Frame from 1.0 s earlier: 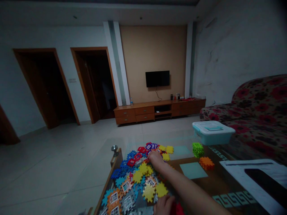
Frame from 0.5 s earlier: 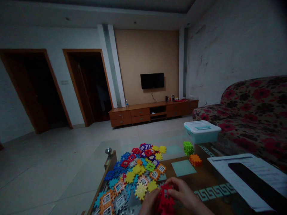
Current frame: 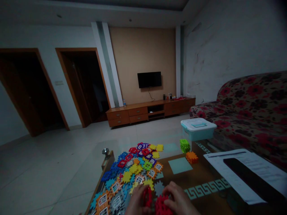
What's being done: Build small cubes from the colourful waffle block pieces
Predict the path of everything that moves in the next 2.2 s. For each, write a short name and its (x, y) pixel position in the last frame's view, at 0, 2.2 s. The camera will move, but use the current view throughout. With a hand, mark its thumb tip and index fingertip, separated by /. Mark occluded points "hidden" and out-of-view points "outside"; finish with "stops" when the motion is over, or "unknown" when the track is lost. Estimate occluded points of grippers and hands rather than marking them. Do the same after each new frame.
partly built red waffle block cube: (163, 205) (161, 212)
left hand: outside/(150, 188) outside/(152, 194)
right hand: (169, 204)/(164, 197) outside/(158, 203)

